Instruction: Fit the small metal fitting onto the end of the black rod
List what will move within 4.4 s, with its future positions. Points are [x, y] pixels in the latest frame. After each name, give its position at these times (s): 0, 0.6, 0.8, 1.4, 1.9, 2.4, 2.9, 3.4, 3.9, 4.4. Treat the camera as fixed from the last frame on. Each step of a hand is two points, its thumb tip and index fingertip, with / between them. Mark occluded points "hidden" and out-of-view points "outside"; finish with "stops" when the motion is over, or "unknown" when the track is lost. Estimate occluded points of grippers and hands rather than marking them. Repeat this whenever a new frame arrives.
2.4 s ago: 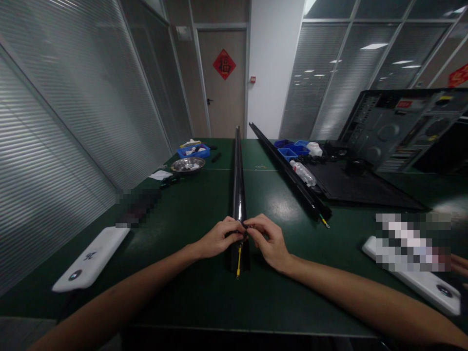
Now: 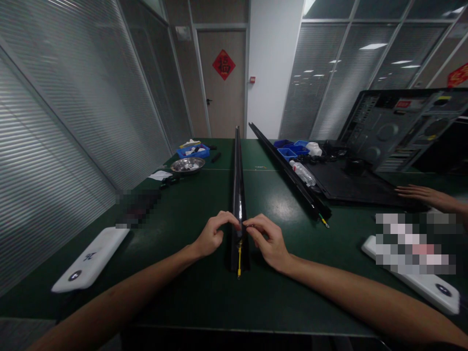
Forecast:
left hand: [222, 237]/[239, 230] [231, 226]/[231, 238] [230, 228]/[224, 239] [245, 241]/[246, 239] stops

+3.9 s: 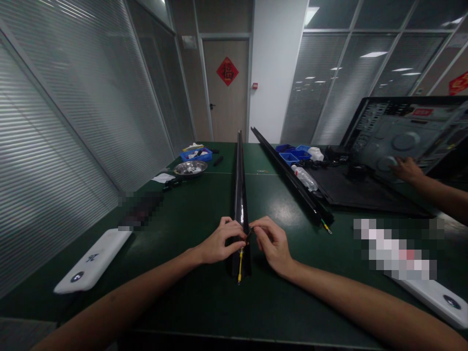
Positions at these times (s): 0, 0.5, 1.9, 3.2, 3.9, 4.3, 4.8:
small metal fitting on black lead: [251, 230] [250, 231] [250, 230] [249, 230] [250, 227] [251, 219] [250, 215]
right hand: [256, 229]/[250, 229] [255, 230]/[249, 230] [256, 229]/[249, 230] [255, 230]/[247, 229] [247, 234]/[242, 236] [249, 227]/[244, 229] [249, 224]/[245, 224]

